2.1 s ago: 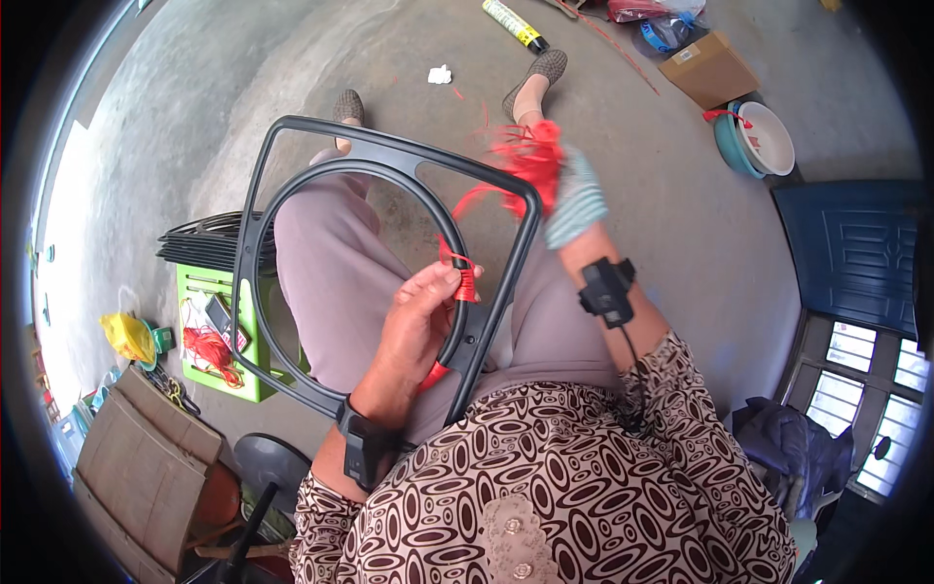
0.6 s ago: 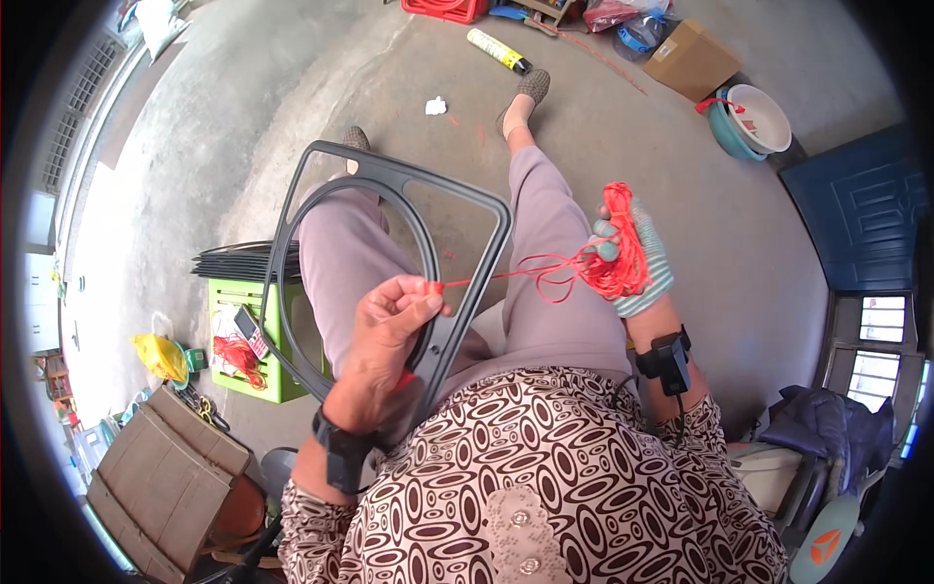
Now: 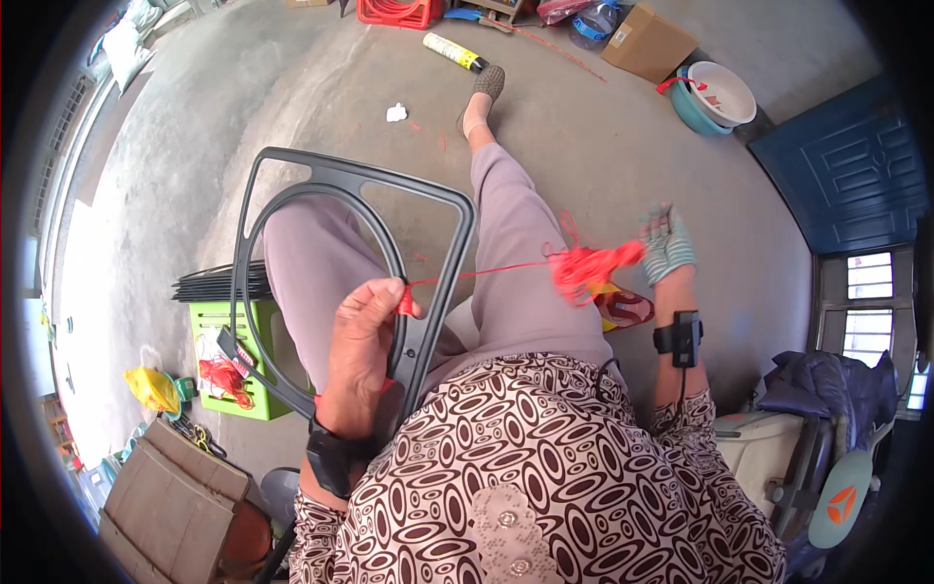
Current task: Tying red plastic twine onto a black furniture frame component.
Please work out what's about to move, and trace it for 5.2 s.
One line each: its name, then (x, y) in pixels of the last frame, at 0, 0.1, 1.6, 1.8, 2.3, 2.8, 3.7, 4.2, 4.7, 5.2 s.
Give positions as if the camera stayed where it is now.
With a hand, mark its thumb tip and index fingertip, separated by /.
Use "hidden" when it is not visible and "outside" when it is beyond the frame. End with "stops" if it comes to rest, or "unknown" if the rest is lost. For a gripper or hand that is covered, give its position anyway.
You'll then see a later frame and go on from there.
black plastic frame with round opening: (347, 285) (347, 286) (373, 276) (371, 279) (371, 272) (364, 279) (367, 272) (360, 283) (351, 279) (348, 276)
bundle of red plastic twine: (591, 267) (568, 275) (449, 256) (445, 272) (473, 184) (618, 263) (451, 267) (575, 228) (567, 252) (577, 265)
left hand: (396, 283)/(408, 294) (395, 283)/(408, 293) (445, 284)/(452, 301) (434, 274)/(449, 298) (428, 276)/(460, 287) (438, 278)/(445, 290) (423, 272)/(440, 288) (428, 281)/(452, 292) (397, 270)/(408, 280) (396, 267)/(404, 273)
right hand: (666, 205)/(654, 204) (650, 206)/(637, 208) (454, 232)/(435, 228) (444, 229)/(428, 240) (504, 156)/(489, 160) (630, 207)/(608, 237) (444, 232)/(420, 249) (584, 189)/(564, 197) (601, 219)/(579, 220) (611, 225)/(584, 226)

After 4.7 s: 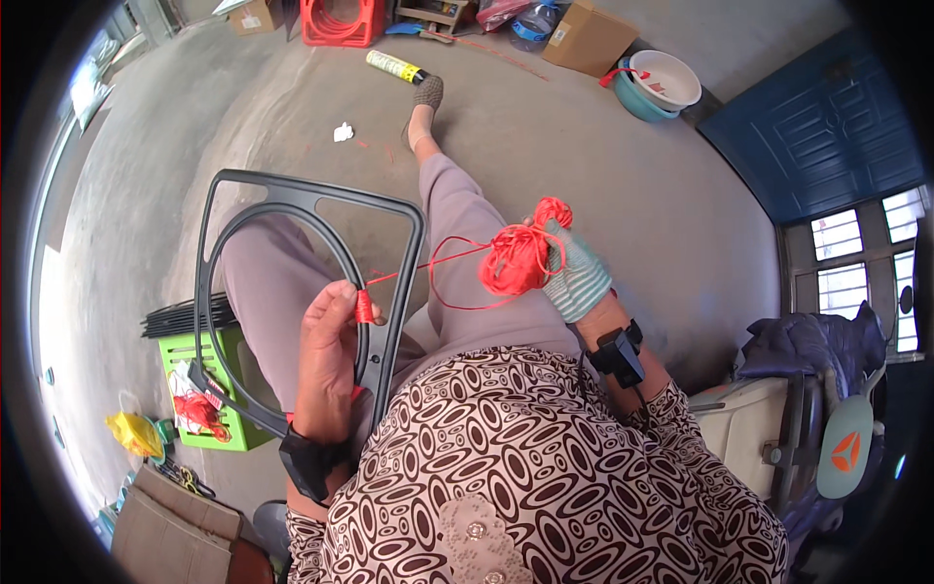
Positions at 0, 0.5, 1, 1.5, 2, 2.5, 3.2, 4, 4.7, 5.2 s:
bundle of red plastic twine: (521, 253) (531, 264) (490, 291) (497, 282) (565, 246) (669, 233) (685, 258) (579, 223) (451, 300) (468, 299)
left hand: (347, 287)/(360, 296) (347, 284)/(356, 289) (432, 310)/(429, 296) (426, 306)/(425, 319) (409, 302)/(413, 304) (414, 313)/(416, 261) (439, 323)/(443, 296) (410, 291)/(411, 305) (415, 292)/(416, 297) (415, 304)/(407, 295)
right hand: (552, 216)/(529, 220) (561, 220)/(534, 224) (508, 243)/(477, 243) (505, 245)/(496, 243) (596, 205)/(577, 209) (696, 194)/(677, 196) (736, 188)/(694, 202) (594, 180)/(578, 186) (449, 300)/(449, 269) (456, 274)/(449, 274)

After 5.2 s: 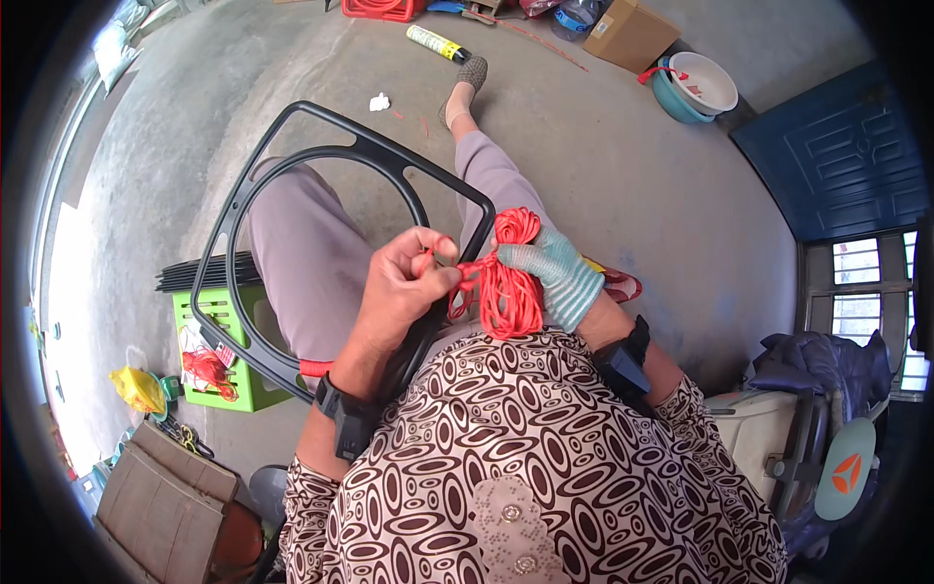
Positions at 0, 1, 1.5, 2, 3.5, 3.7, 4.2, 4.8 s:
bundle of red plastic twine: (511, 274) (487, 287) (494, 276) (486, 280) (529, 254) (574, 233) (703, 238) (584, 245)
left hand: (457, 274)/(450, 264) (462, 276)/(464, 272) (452, 265)/(452, 249) (456, 269)/(455, 267) (421, 237)/(428, 242) (416, 244)/(421, 248) (399, 243)/(395, 237) (423, 255)/(426, 264)
right hand: (501, 248)/(492, 248) (482, 266)/(483, 260) (494, 246)/(489, 243) (478, 258)/(484, 253) (548, 210)/(535, 209) (602, 194)/(580, 194) (717, 213)/(703, 214) (602, 234)/(589, 228)

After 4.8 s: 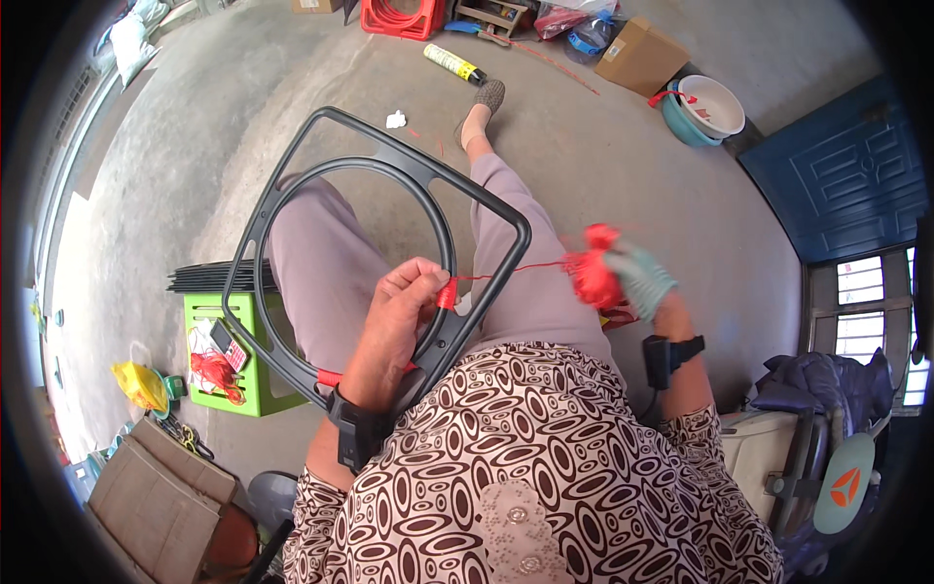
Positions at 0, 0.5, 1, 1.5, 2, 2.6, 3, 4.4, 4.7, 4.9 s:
black plastic frame with round opening: (365, 266) (384, 260) (382, 262) (386, 261) (381, 258) (375, 250) (363, 256) (386, 259) stops
bundle of red plastic twine: (594, 269) (462, 267) (476, 268) (473, 273) (472, 276) (430, 266) (444, 289) (496, 269) (477, 255) (454, 274)
left hand: (441, 272)/(443, 281) (472, 273)/(469, 289) (441, 266)/(464, 283) (450, 273)/(467, 282) (456, 285)/(469, 285) (399, 272)/(421, 272) (380, 268)/(415, 269) (453, 286)/(457, 294) (452, 281)/(456, 290) (461, 271)/(465, 283)
right hand: (611, 258)/(599, 252) (457, 244)/(441, 235) (480, 214)/(454, 239) (475, 202)/(465, 214) (507, 204)/(486, 216) (470, 311)/(423, 268) (458, 273)/(441, 279) (496, 264)/(477, 244) (482, 245)/(464, 229) (449, 265)/(433, 225)

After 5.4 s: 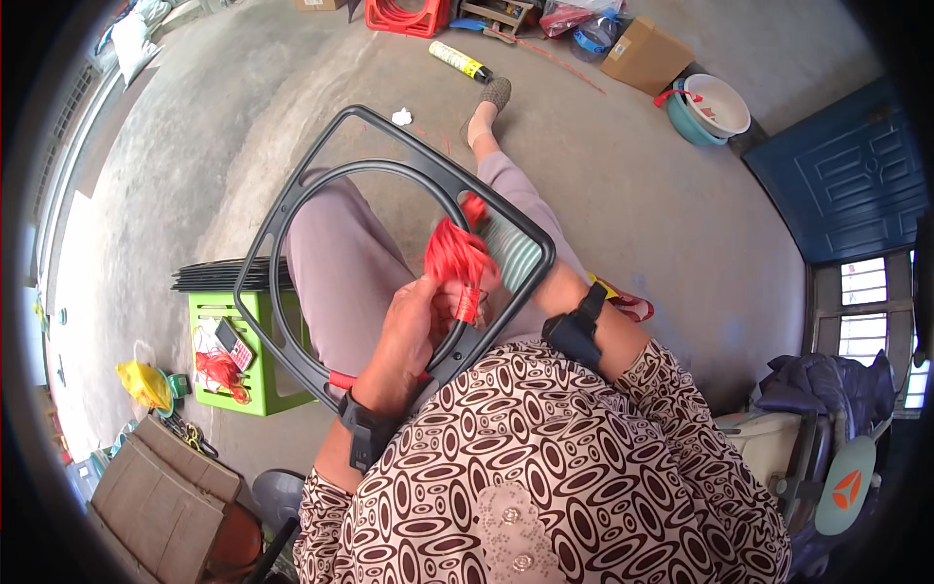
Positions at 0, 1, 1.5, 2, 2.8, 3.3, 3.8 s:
bundle of red plastic twine: (458, 248) (518, 284) (472, 272) (677, 237) (462, 273) (509, 196) (659, 254)
left hand: (437, 270)/(462, 281) (456, 284)/(460, 292) (445, 264)/(467, 282) (442, 275)/(471, 289) (461, 274)/(463, 290) stops
right hand: (499, 183)/(480, 194) (522, 266)/(511, 254) (460, 219)/(444, 245) (680, 212)/(666, 205) (471, 244)/(448, 244) (536, 177)/(515, 178) (678, 221)/(656, 218)

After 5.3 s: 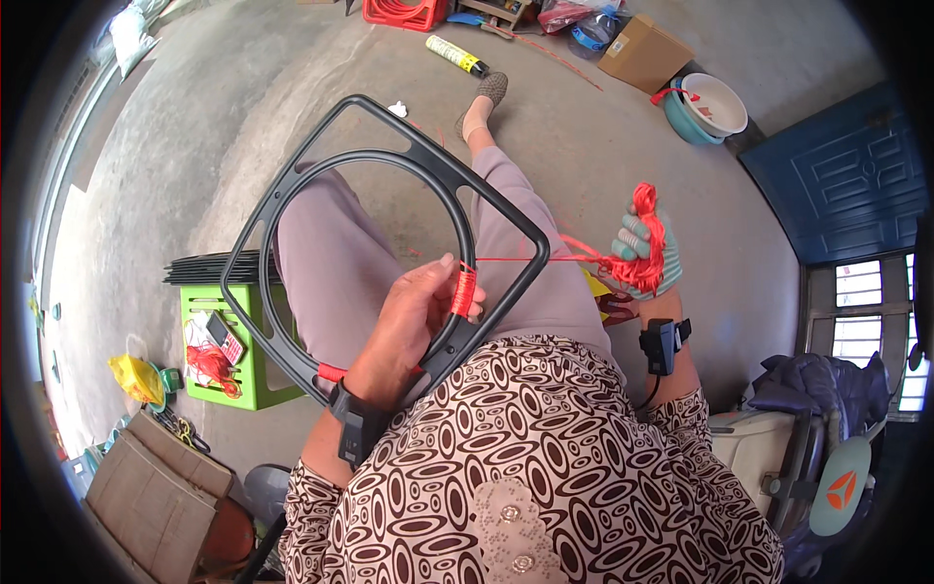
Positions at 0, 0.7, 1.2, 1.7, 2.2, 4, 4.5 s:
bundle of red plastic twine: (642, 245) (471, 257) (521, 196) (586, 287) (590, 245) (649, 234) (560, 265)
left hand: (450, 265)/(469, 274) (462, 264)/(468, 277) (452, 264)/(476, 275) (451, 256)/(473, 272) (431, 245)/(439, 266) (449, 259)/(475, 272) (463, 266)/(467, 273)
right hand: (662, 205)/(639, 211) (479, 226)/(457, 215) (552, 163)/(533, 170) (600, 240)/(580, 263) (636, 210)/(606, 215) (664, 215)/(649, 206) (574, 242)/(558, 243)

